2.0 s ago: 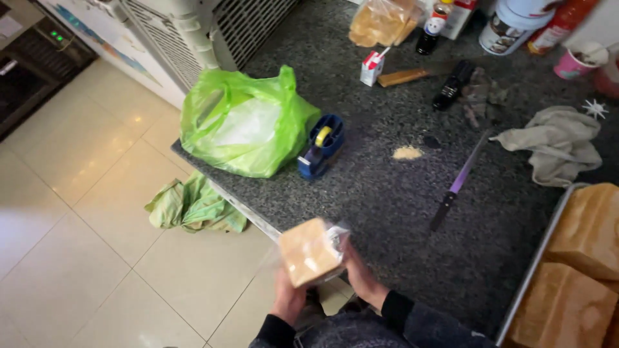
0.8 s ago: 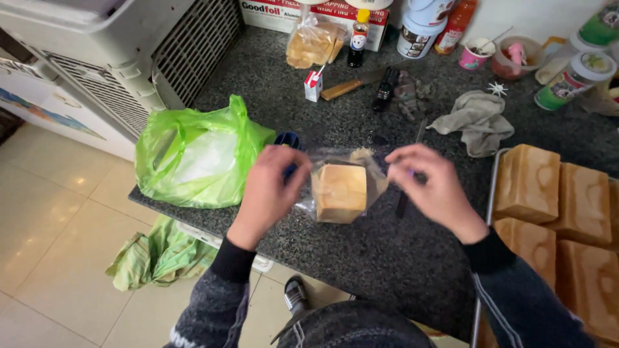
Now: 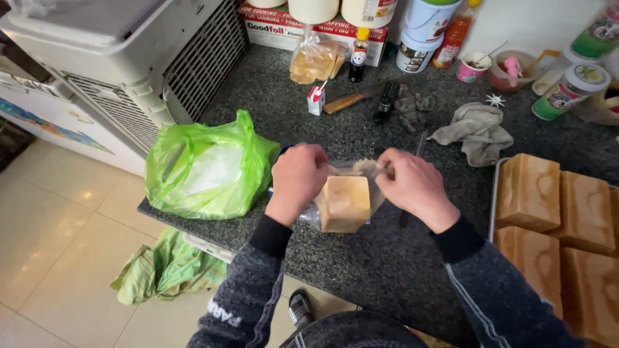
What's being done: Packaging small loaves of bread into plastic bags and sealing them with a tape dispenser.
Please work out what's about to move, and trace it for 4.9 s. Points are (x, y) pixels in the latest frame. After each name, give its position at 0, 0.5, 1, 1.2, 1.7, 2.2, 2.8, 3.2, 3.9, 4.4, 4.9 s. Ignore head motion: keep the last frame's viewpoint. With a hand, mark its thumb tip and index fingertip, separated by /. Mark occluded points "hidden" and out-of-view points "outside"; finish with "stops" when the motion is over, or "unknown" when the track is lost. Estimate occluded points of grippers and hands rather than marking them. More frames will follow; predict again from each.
bread loaf in a clear plastic bag: (345, 200) (347, 198) (347, 199) (348, 196) (347, 187) (349, 186) (352, 190) (353, 189) stops
left hand: (323, 166)/(325, 164) (326, 153)/(328, 150) (334, 161)/(318, 154) (330, 171)/(321, 145) (322, 164)/(317, 137) (326, 159)/(323, 130) (340, 198)/(314, 193) (342, 189)/(335, 179) (364, 215)/(363, 198) (356, 195)/(362, 174) (360, 194)/(362, 177)
right hand: (382, 177)/(381, 169) (381, 171)/(380, 161) (378, 154)/(391, 145) (374, 175)/(377, 153) (380, 165)/(378, 151) (387, 159)/(382, 144) (362, 197)/(389, 174) (356, 192)/(378, 181) (362, 197)/(360, 185) (375, 157)/(386, 133) (387, 144)/(398, 131)

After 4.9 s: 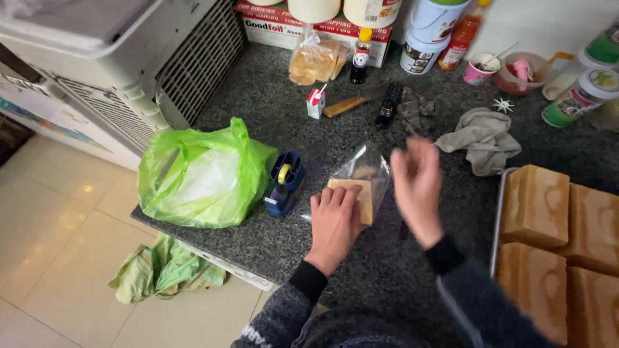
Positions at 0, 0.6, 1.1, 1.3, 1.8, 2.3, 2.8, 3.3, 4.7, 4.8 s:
bread loaf in a clear plastic bag: (352, 199) (350, 198) (351, 203) (346, 204) (347, 203) (346, 202) (351, 202) (340, 196) (325, 198) (325, 197)
left hand: (357, 209)/(360, 191) (354, 235)/(361, 214) (362, 189)/(359, 169) (365, 167)/(359, 164) (357, 183)/(365, 165) (360, 185)/(368, 166) (353, 208)/(363, 194) (330, 220)/(341, 203) (277, 196)/(279, 201) (272, 203)/(275, 209)
right hand: (386, 158)/(398, 145) (358, 211)/(355, 203) (356, 220)/(352, 207) (353, 218)/(349, 207) (341, 221)/(347, 205) (340, 228)/(347, 205) (344, 222)/(353, 205) (338, 225)/(348, 196) (323, 222)/(319, 188) (323, 221)/(319, 188)

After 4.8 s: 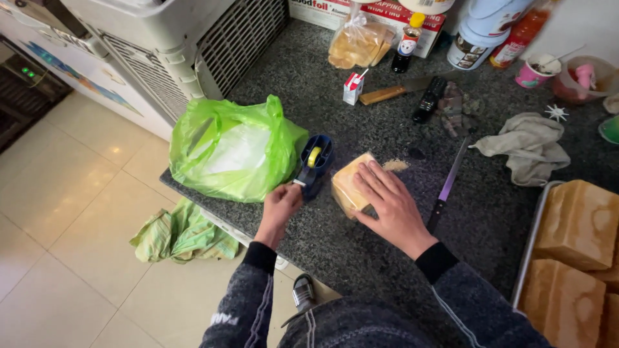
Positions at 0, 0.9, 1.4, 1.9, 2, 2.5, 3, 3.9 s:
bread loaf in a clear plastic bag: (356, 186) (356, 185) (355, 183) (354, 183) (354, 183) (354, 184) (356, 184) (496, 276)
left hand: (298, 185)/(300, 191) (307, 195)/(303, 199) (353, 183)/(350, 196) (353, 185)/(347, 198) (353, 185)/(345, 199) (340, 193)/(343, 198) (344, 195)/(329, 188) (463, 258)/(469, 231)
right hand: (350, 209)/(351, 176) (351, 210)/(350, 176) (350, 210)/(350, 176) (351, 209)/(349, 175) (351, 208)/(349, 175) (351, 208)/(347, 183) (348, 216)/(361, 180) (546, 286)/(524, 272)

